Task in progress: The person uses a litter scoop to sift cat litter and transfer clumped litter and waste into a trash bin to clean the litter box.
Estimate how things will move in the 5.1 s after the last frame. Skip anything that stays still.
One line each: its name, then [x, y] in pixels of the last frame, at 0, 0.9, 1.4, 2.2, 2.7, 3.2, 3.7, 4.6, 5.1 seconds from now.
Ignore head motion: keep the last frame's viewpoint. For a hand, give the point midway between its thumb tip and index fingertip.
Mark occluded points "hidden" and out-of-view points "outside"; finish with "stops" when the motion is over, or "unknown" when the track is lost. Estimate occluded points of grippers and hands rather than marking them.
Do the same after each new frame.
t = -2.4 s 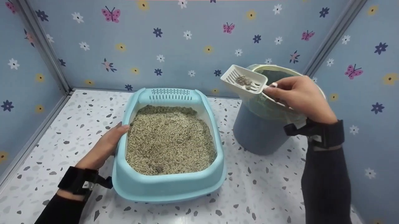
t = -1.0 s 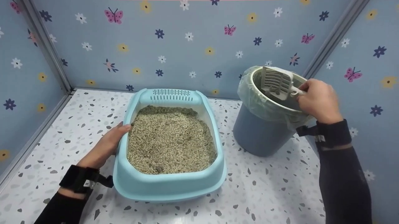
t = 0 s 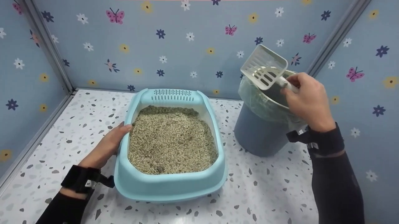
beige slotted litter scoop: [271, 72] [180, 128] [178, 144] [178, 147] [187, 150] stops
left hand: [128, 121] [128, 121] [127, 120] [127, 121] [127, 121] [125, 124] [125, 138] [125, 132] [123, 147]
right hand: [280, 84] [193, 130] [190, 139] [187, 140] [195, 120] [213, 116] [210, 123] [213, 131] [213, 123]

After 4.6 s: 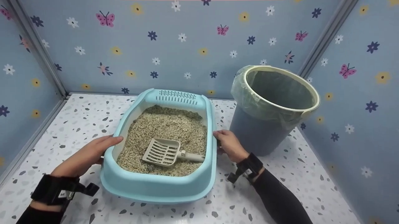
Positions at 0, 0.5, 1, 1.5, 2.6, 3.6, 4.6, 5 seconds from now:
light blue litter box: [163, 145] [162, 145] [162, 145] [161, 144] [158, 143] [156, 141] stops
left hand: [118, 135] [116, 150] [107, 142] [106, 146] [97, 133] [92, 126] [96, 126] [99, 136]
right hand: [207, 132] [207, 124] [209, 130] [211, 128] [214, 129] [217, 131] [223, 135] [225, 130]

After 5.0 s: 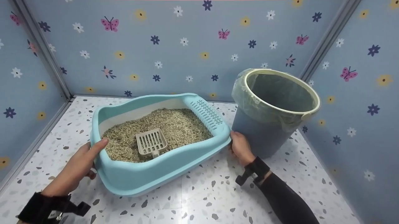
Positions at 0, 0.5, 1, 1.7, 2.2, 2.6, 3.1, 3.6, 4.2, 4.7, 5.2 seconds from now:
light blue litter box: [157, 141] [158, 138] [159, 137] [160, 135] stops
left hand: [101, 137] [100, 131] [99, 138] [100, 139] [101, 143] [97, 140] [99, 145] [90, 134] [100, 140] [106, 137] [110, 134]
right hand: [226, 133] [226, 139] [226, 132] [224, 135] [222, 130] [222, 136] [220, 130] [218, 138] [218, 130] stops

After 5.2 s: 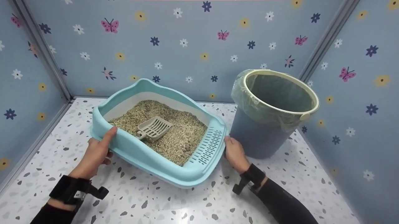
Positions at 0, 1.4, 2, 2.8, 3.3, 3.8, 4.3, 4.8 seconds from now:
light blue litter box: [160, 133] [162, 132] [164, 133] [165, 133] stops
left hand: [111, 130] [121, 131] [124, 130] [129, 132] [127, 126] [126, 135] [125, 131] [125, 127]
right hand: [219, 136] [223, 138] [223, 138] [218, 135] [216, 145] [212, 136] [212, 141] [212, 147]

